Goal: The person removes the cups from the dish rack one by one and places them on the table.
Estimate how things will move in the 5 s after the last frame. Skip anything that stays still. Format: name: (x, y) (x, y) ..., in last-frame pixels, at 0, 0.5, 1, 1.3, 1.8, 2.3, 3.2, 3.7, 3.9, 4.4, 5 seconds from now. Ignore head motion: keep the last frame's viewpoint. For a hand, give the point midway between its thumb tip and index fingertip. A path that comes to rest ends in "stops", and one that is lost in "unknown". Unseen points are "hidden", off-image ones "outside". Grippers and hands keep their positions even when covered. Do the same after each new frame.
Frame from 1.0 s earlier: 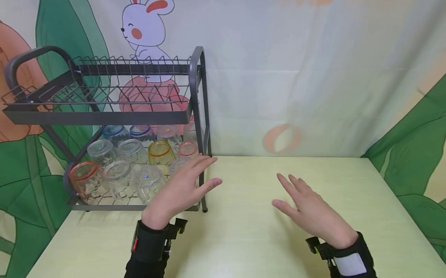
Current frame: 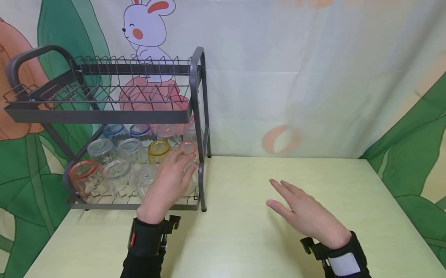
clear faceted glass cup: (183, 177) (183, 177) (183, 175) (183, 175) (184, 175) (184, 173) (202, 171) (211, 171) (215, 171) (221, 167) (224, 168)
left hand: (195, 159) (195, 161) (195, 160) (193, 160) (191, 159) (186, 156) (191, 153) (197, 154) (199, 153) (205, 152) (212, 156)
right hand: (260, 185) (253, 174) (246, 171) (241, 170) (235, 171) (225, 170) (219, 170) (222, 167) (223, 165) (228, 160) (230, 161)

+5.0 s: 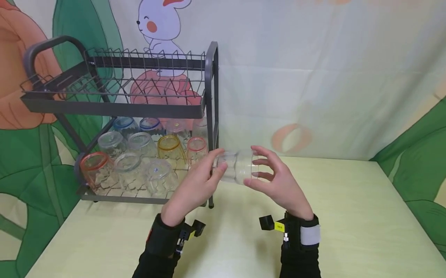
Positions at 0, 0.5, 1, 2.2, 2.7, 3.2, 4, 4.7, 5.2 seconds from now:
clear faceted glass cup: (235, 167) (241, 176) (247, 171) (243, 164) (247, 161) stops
clear faceted glass cup: (161, 178) (161, 178) (161, 178) (161, 178) (160, 179) (161, 179) (162, 179) (169, 179) (176, 177)
left hand: (221, 154) (215, 158) (193, 154) (174, 162) (174, 167) (175, 167) (176, 169) (178, 169) (181, 161)
right hand: (240, 160) (237, 167) (238, 162) (231, 155) (234, 152) (235, 152) (232, 152) (236, 149) (241, 155)

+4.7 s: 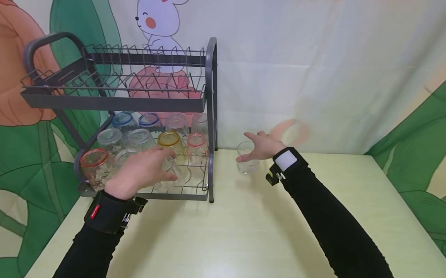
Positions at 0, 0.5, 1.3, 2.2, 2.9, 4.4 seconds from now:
clear faceted glass cup: (169, 173) (177, 170) (187, 171) (229, 168) (238, 167) (258, 174)
left hand: (177, 165) (181, 157) (186, 159) (215, 156) (224, 155) (239, 167)
right hand: (234, 145) (240, 151) (234, 162) (235, 161) (240, 159) (256, 166)

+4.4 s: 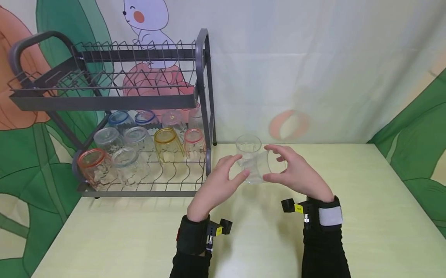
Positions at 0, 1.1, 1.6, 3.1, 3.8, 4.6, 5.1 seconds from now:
clear faceted glass cup: (256, 167) (275, 151) (270, 152) stops
clear glass cup: (130, 167) (130, 167) (130, 167) (130, 167) (131, 164) (130, 165) (142, 166)
left hand: (238, 160) (185, 160) (163, 157) (143, 154) (144, 151) (145, 152) (147, 149)
right hand: (254, 159) (261, 142) (258, 143) (255, 143) (255, 141) (253, 141) (259, 131)

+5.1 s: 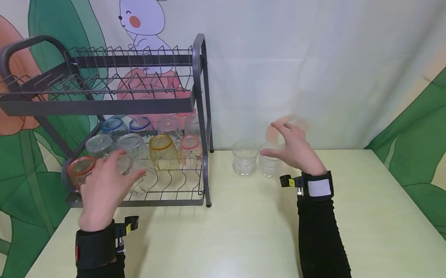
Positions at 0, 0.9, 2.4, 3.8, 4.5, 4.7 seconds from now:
clear glass cup: (135, 175) (179, 166) (222, 164) (317, 148) (306, 153) (300, 156)
left hand: (141, 157) (168, 150) (201, 153) (103, 157) stops
right hand: (257, 138) (239, 142) (222, 157) (300, 140) (288, 143) (283, 145)

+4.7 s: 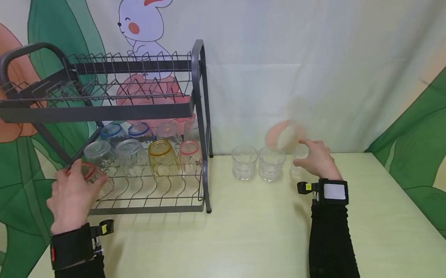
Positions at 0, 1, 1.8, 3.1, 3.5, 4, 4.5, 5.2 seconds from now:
large red-tinted glass cup: (93, 180) (94, 180) (94, 180) (108, 171) (126, 162) (190, 162) (232, 168) (241, 158)
left hand: (103, 165) (106, 165) (106, 166) (110, 151) (127, 147) (180, 150) (208, 153) (217, 142)
right hand: (284, 150) (277, 152) (277, 152) (284, 138) (277, 143) (266, 153) (246, 165) (239, 154)

